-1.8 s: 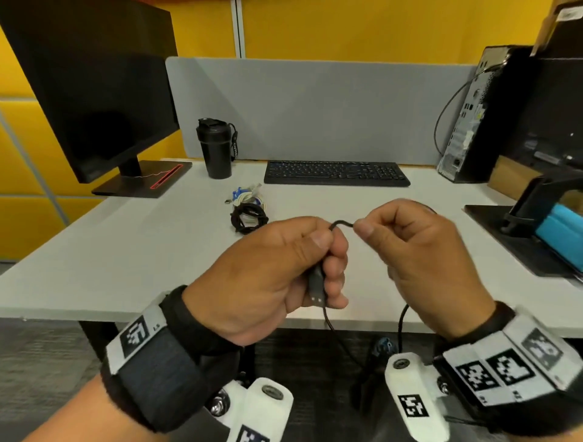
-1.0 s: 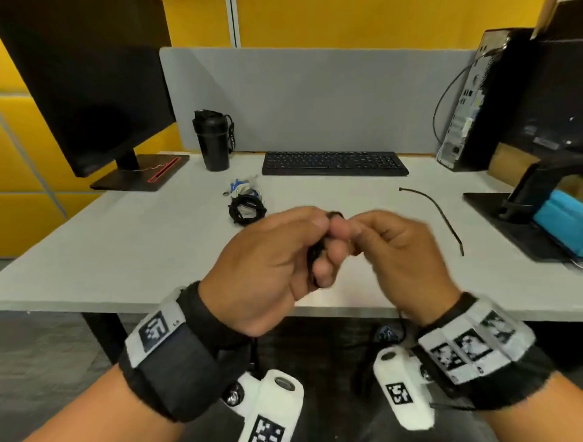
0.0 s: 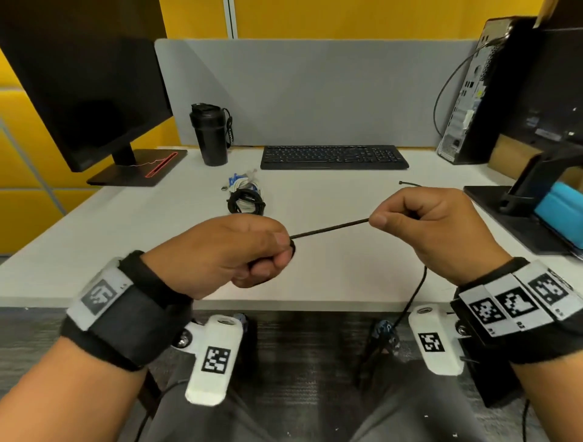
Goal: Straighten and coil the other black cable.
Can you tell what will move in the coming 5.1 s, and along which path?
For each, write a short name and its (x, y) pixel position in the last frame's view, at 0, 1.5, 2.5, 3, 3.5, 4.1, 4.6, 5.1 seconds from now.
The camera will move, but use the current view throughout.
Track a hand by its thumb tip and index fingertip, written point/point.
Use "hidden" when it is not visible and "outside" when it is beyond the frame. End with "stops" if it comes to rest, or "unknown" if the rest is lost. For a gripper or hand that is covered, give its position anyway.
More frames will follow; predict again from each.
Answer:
thin black USB cable: (319, 231) (262, 207) (321, 258) (308, 238) (309, 233) (286, 230) (255, 186) (278, 206)
left hand: (285, 240)/(281, 267) (243, 168)/(265, 159) (314, 226)/(326, 248) (301, 206)/(311, 232) (294, 204)/(315, 220) (272, 207)/(278, 226) (229, 161)/(248, 177) (257, 178)/(274, 198)
right hand: (369, 216)/(372, 219) (298, 272)/(288, 286) (324, 230)/(317, 229) (310, 258)/(307, 259) (315, 237)/(317, 217) (358, 234)/(359, 233) (371, 192)/(358, 201) (320, 254)/(316, 249)

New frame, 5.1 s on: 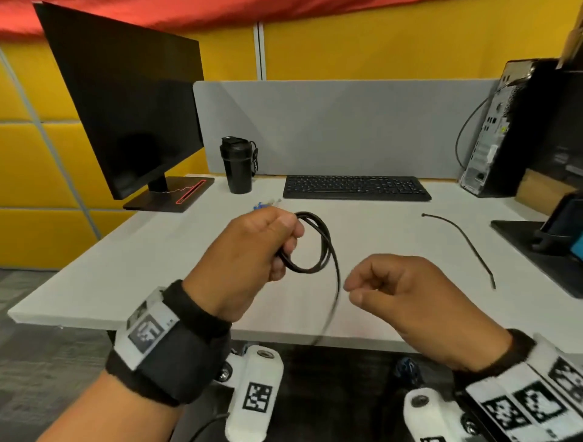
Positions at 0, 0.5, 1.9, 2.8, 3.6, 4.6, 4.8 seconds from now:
thin black USB cable: (307, 243) (322, 247) (287, 229) (342, 277) (341, 308) (319, 283) (317, 277)
left hand: (288, 215)/(304, 236) (303, 223)/(314, 239) (260, 218)/(279, 227) (326, 244)/(340, 269) (355, 273)/(353, 265) (317, 255)/(325, 255) (313, 250)/(320, 249)
right hand: (347, 293)/(343, 288) (366, 260)/(358, 257) (385, 237)/(375, 265) (355, 270)/(347, 272) (353, 284)/(352, 262) (340, 312)/(332, 322) (360, 265)/(355, 260)

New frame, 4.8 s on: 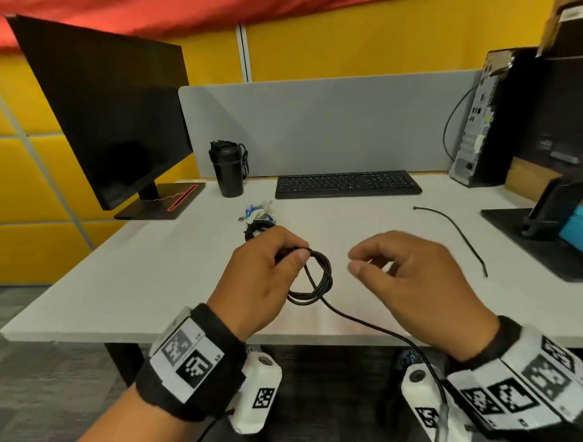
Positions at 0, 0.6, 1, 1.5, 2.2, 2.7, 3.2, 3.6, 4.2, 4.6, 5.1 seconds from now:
thin black USB cable: (309, 277) (348, 277) (336, 312) (326, 278) (348, 278) (335, 310) (318, 282) (324, 280) (341, 279) (356, 349) (336, 314)
left hand: (304, 251)/(311, 249) (333, 271)/(343, 239) (340, 286)/(343, 283) (318, 253)/(323, 253) (335, 266)/(336, 237) (346, 288)/(337, 291) (318, 260)/(321, 261) (328, 263)/(320, 266) (343, 287)/(334, 241) (349, 322)/(349, 312) (343, 297)/(337, 287)
right hand: (350, 263)/(345, 258) (383, 246)/(381, 225) (363, 247)/(363, 243) (341, 311)/(339, 319) (375, 255)/(374, 234) (355, 262)/(350, 250) (360, 286)/(351, 289) (321, 298)/(328, 275) (363, 249)/(364, 244) (331, 307)/(326, 294) (369, 251)/(366, 248)

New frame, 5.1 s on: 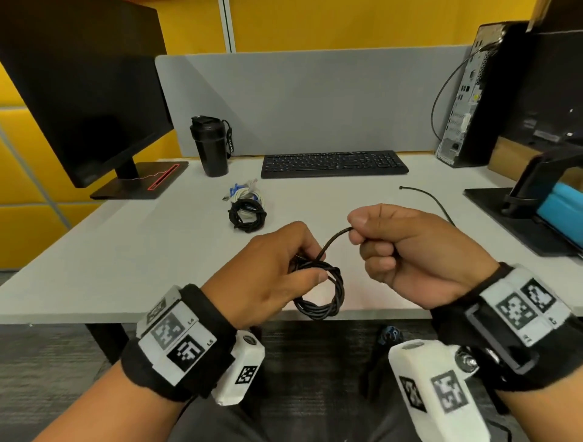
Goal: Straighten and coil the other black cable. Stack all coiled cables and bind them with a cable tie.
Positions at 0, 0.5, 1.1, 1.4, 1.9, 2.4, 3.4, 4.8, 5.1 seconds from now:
thin black USB cable: (319, 289) (313, 261) (314, 256) (327, 274) (328, 299) (315, 268) (316, 253) (302, 173) (290, 168)
left hand: (326, 272)/(320, 262) (312, 245)/(318, 243) (320, 244)/(316, 239) (330, 269)/(338, 250) (334, 283)/(327, 279) (317, 250)/(323, 241) (308, 251)/(299, 235) (298, 164)/(294, 161) (283, 163)/(285, 159)
right hand: (353, 226)/(350, 222) (329, 275)/(325, 277) (323, 253)/(329, 234) (331, 244)/(335, 238) (336, 266)/(331, 255) (350, 210)/(342, 208) (322, 256)/(322, 246) (301, 157)/(300, 154) (298, 158)/(295, 150)

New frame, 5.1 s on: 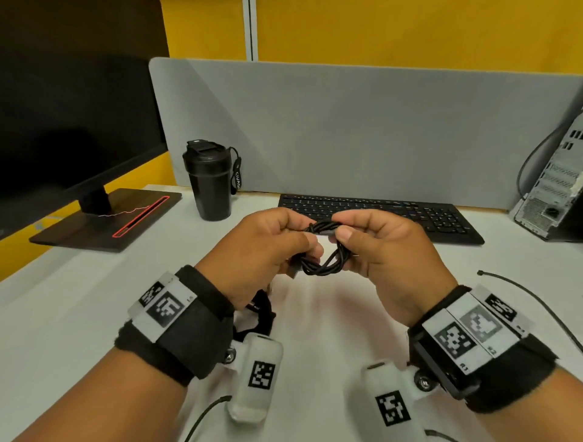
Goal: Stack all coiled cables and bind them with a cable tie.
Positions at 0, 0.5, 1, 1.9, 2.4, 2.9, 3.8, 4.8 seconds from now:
thin black USB cable: (323, 249) (203, 234) (303, 257) (298, 245) (298, 260) (295, 261) (290, 261) hidden
thick black coiled cable: (255, 314) (255, 314) (325, 330) (395, 326) (319, 254) (315, 257) (302, 255) (297, 292)
large white coiled cable: (243, 276) (243, 276) (243, 276) (243, 276) (243, 276) (243, 276) (367, 296) (306, 267)
left hand: (312, 239)/(315, 231) (196, 223)/(210, 220) (294, 250)/(303, 249) (291, 240)/(292, 230) (290, 230)/(316, 230) (303, 220)/(318, 234) (293, 219)/(310, 229) (307, 220)/(324, 241)
right hand: (338, 232)/(334, 219) (228, 320)/(222, 234) (317, 345)/(292, 272) (409, 324)/(392, 288) (333, 256)/(337, 235) (327, 253)/(332, 239) (369, 293)/(372, 284) (305, 238)/(310, 229)

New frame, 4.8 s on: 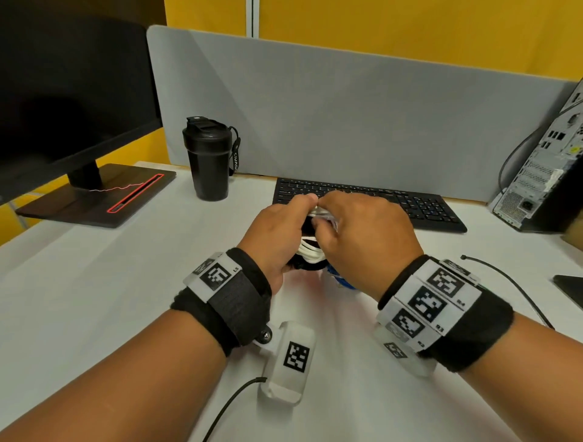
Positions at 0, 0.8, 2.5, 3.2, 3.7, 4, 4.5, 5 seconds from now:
thick black coiled cable: (308, 262) (319, 229) (308, 229) (306, 228) (317, 228) (307, 222) (316, 226) (331, 240)
large white coiled cable: (312, 242) (320, 237) (297, 199) (298, 199) (289, 200) (306, 203) (339, 207) (303, 202)
blue coiled cable: (343, 279) (343, 279) (302, 225) (298, 224) (326, 232) (317, 224) (322, 224) (337, 239)
small white coiled cable: (330, 252) (330, 252) (330, 252) (330, 252) (330, 252) (330, 252) (351, 251) hidden
left hand: (316, 197)/(331, 218) (318, 185)/(337, 204) (288, 199)/(300, 216) (295, 177)/(325, 206) (324, 184)/(332, 207) (316, 186)/(328, 207) (321, 190)/(335, 211) (344, 191)/(333, 221)
right hand: (315, 214)/(317, 206) (307, 259)/(310, 205) (324, 202)/(302, 184) (317, 206)/(298, 178) (320, 212)/(296, 200) (363, 235)/(355, 230) (355, 239)/(349, 234) (337, 234)/(321, 225)

